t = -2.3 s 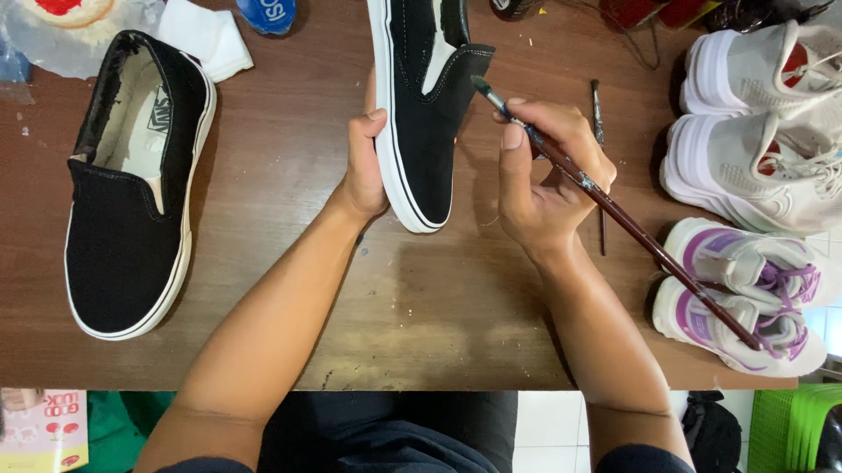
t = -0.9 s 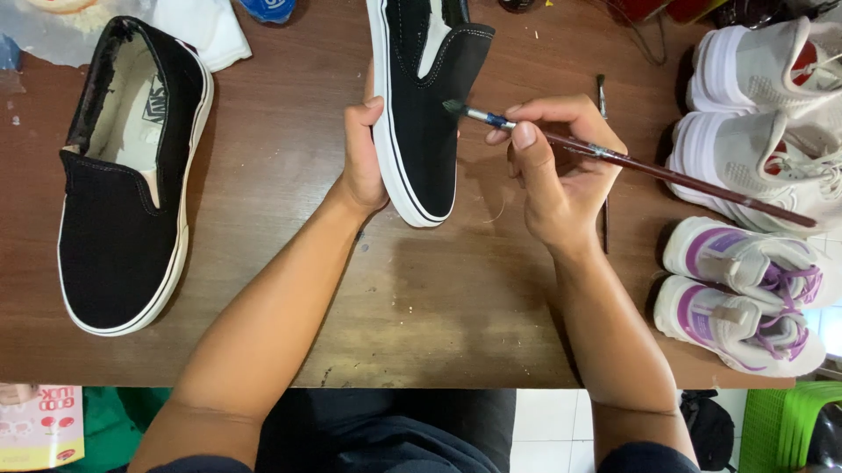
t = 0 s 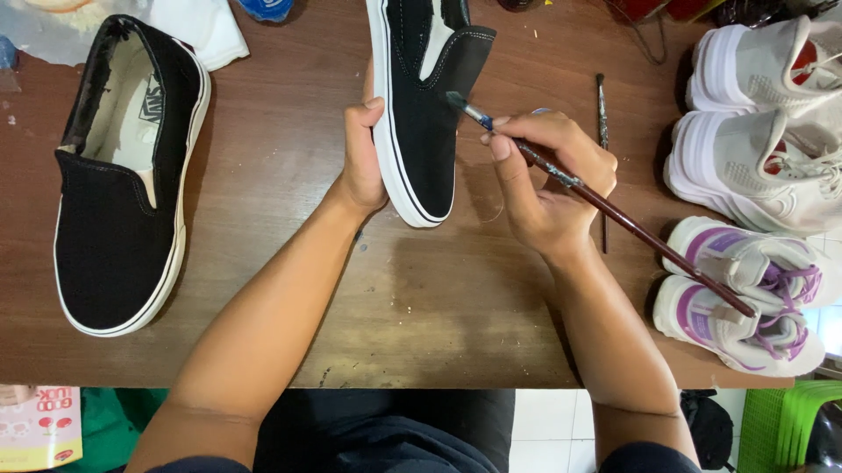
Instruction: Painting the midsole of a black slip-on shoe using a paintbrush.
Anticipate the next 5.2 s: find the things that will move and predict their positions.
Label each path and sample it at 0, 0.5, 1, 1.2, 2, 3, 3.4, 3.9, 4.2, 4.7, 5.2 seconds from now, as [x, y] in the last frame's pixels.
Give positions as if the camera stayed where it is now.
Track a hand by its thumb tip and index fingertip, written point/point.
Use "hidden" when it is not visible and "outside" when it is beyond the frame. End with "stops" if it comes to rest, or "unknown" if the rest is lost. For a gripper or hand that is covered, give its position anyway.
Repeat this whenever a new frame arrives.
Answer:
left hand: [388, 73]/[431, 58] [387, 77]/[429, 59] [385, 77]/[426, 56] [384, 77]/[425, 56] [387, 75]/[424, 49] [383, 80]/[415, 40] [384, 84]/[415, 42] [385, 90]/[416, 44] [383, 95]/[413, 46] [385, 98]/[414, 47] [385, 103]/[416, 48]
right hand: [492, 134]/[496, 130] [496, 133]/[494, 119] [488, 150]/[484, 140] [486, 137]/[486, 128] [493, 143]/[489, 130] [486, 145]/[483, 137] [492, 143]/[487, 136] [500, 130]/[497, 123] [497, 130]/[495, 123] [518, 118]/[514, 104] [524, 119]/[521, 104]

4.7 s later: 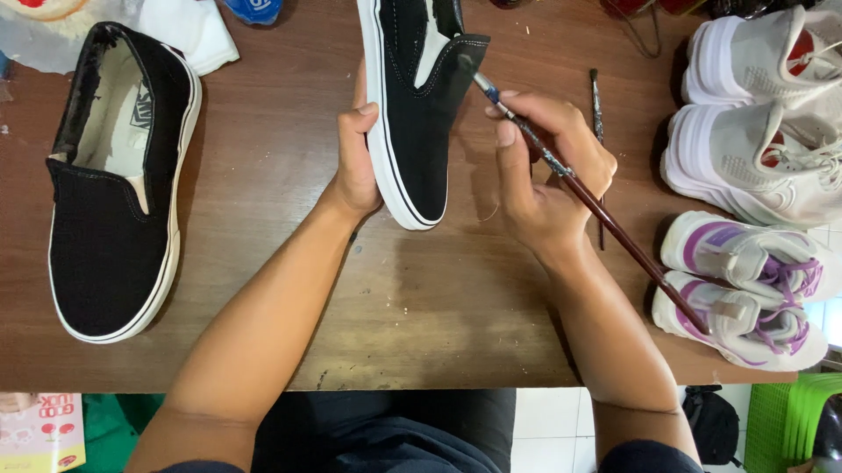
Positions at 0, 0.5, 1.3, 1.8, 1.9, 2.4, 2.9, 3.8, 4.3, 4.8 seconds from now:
long paintbrush with thick maroon handle: [585, 196] [600, 198] [599, 192] [595, 196] [604, 206] [594, 203] [590, 204] [590, 200] [581, 216] [583, 205]
right hand: [507, 114]/[502, 100] [513, 115]/[510, 100] [508, 124]/[505, 106] [503, 122]/[502, 105] [493, 133]/[487, 126] [500, 131]/[497, 116] [501, 128]/[497, 113] [505, 119]/[497, 107] [478, 141]/[474, 135] [498, 128]/[492, 118]

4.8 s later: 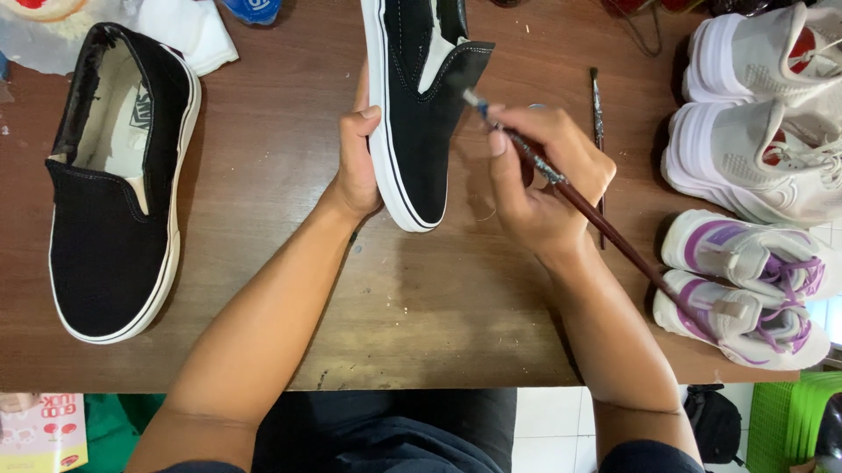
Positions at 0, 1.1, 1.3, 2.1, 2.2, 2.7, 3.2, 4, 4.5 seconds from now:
right hand: [496, 128]/[490, 118] [495, 132]/[491, 126] [506, 123]/[504, 115] [489, 141]/[485, 137] [490, 129]/[481, 124] [474, 144]/[469, 135] [490, 135]/[482, 128] [505, 121]/[498, 115] [513, 113]/[510, 105]

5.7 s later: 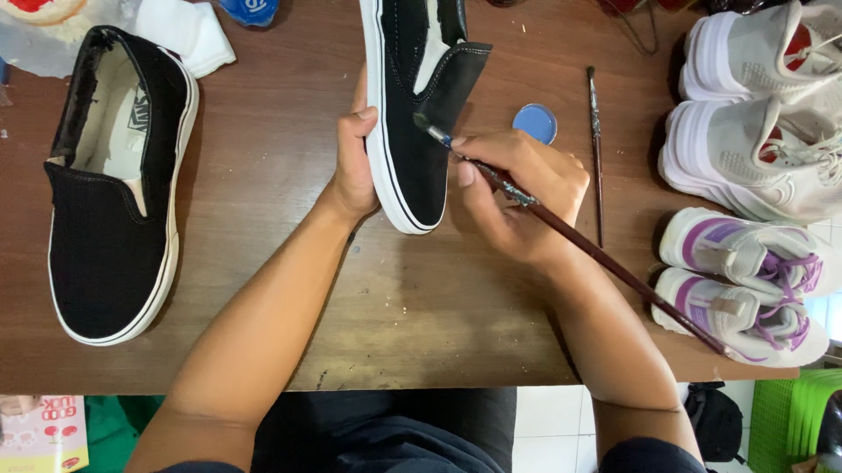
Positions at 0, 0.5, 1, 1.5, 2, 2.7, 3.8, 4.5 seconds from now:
long paintbrush with thick maroon handle: [572, 234] [560, 234] [586, 214] [606, 209] [609, 207] [589, 206] [608, 219] [589, 216]
right hand: [458, 158]/[456, 156] [460, 153]/[456, 149] [493, 135]/[485, 127] [473, 152]/[465, 142] [467, 159]/[463, 154] [498, 124]/[496, 113] [491, 143]/[485, 139] [474, 159]/[473, 152]

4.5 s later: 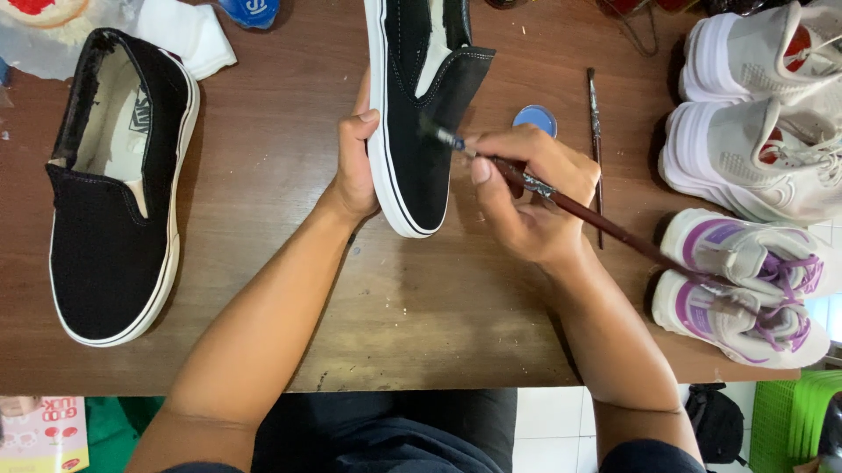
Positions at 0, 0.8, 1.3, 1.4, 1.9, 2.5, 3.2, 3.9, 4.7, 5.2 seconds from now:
black slip-on shoe: [417, 112] [415, 109] [415, 101] [414, 91] [419, 86] [440, 111] [439, 111] [443, 109] [421, 109] [429, 106]
long paintbrush with thick maroon handle: [591, 217] [609, 212] [699, 188] [668, 183] [707, 119] [653, 114] [650, 109] [681, 114] [685, 191] [660, 212]
left hand: [372, 107]/[402, 45] [372, 104]/[403, 43] [365, 98]/[428, 96] [364, 86]/[440, 80] [369, 89]/[448, 75] [393, 108]/[468, 99] [394, 107]/[467, 100] [396, 106]/[471, 105] [377, 96]/[450, 96] [383, 93]/[436, 97]
right hand: [476, 160]/[475, 154] [481, 153]/[477, 148] [640, 117]/[645, 104] [620, 110]/[624, 103] [608, 117]/[598, 116] [593, 123]/[583, 128] [588, 121]/[579, 126] [625, 124]/[617, 121] [592, 130]/[585, 126] [548, 142]/[566, 138]

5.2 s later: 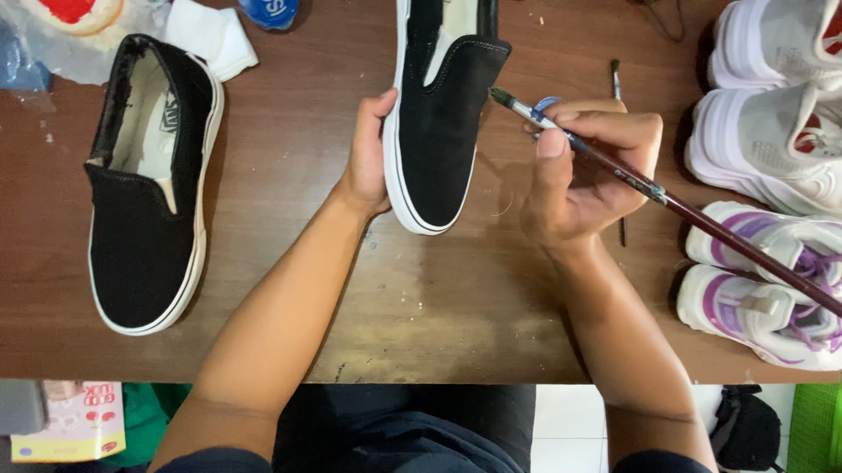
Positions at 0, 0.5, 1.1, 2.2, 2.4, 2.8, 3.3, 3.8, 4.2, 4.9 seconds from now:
long paintbrush with thick maroon handle: [671, 202] [627, 222] [582, 215] [592, 212] [603, 213] [594, 219] [600, 225] [594, 230] [581, 224] [576, 217]
left hand: [392, 91]/[444, 94] [389, 81]/[429, 73] [391, 94]/[430, 67] [386, 90]/[431, 82] [395, 93]/[436, 83] [399, 94]/[441, 79] [386, 97]/[431, 81] [388, 94]/[430, 84] [388, 98]/[427, 77] [388, 99]/[425, 77]
right hand: [554, 134]/[573, 130] [518, 122]/[525, 115] [500, 112]/[502, 108] [506, 115]/[506, 109] [521, 108]/[517, 105] [510, 117]/[512, 111] [506, 126]/[506, 121] [492, 131]/[491, 130] [496, 129]/[497, 122] [490, 127]/[490, 124]

